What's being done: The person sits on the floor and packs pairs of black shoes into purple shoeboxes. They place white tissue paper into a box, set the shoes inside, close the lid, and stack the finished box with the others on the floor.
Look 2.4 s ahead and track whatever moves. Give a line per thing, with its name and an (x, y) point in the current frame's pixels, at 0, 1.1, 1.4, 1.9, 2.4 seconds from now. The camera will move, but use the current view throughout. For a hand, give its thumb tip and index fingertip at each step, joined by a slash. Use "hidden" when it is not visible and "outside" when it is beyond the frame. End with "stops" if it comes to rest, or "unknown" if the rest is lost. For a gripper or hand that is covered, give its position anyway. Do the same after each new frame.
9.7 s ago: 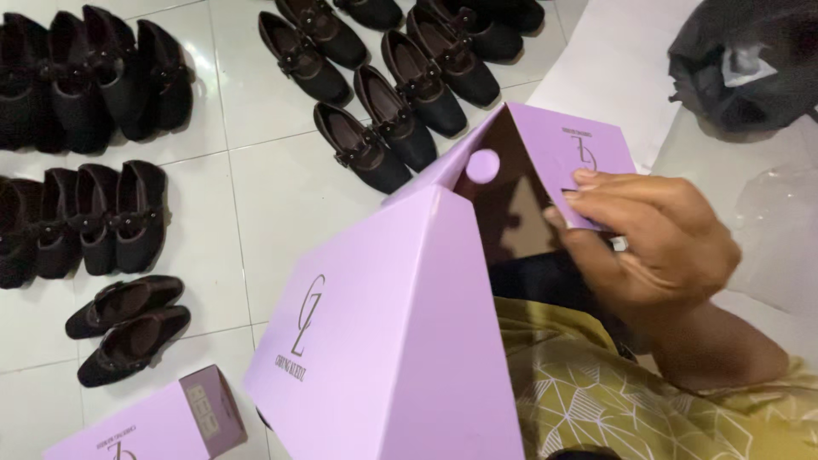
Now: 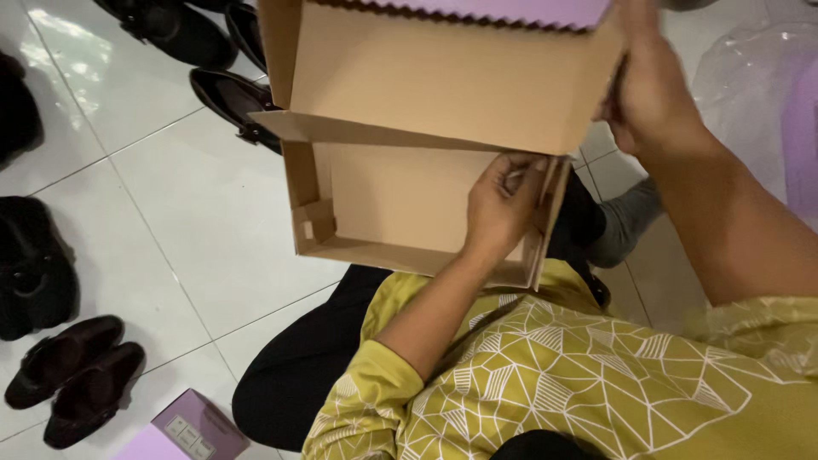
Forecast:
purple cardboard shoebox: (428, 141) (407, 207) (404, 212) (406, 210) (426, 201)
right hand: (633, 13)/(582, 38) (551, 193)/(554, 191) (558, 191)/(547, 189) (558, 199)/(557, 195) (567, 185)/(567, 182)

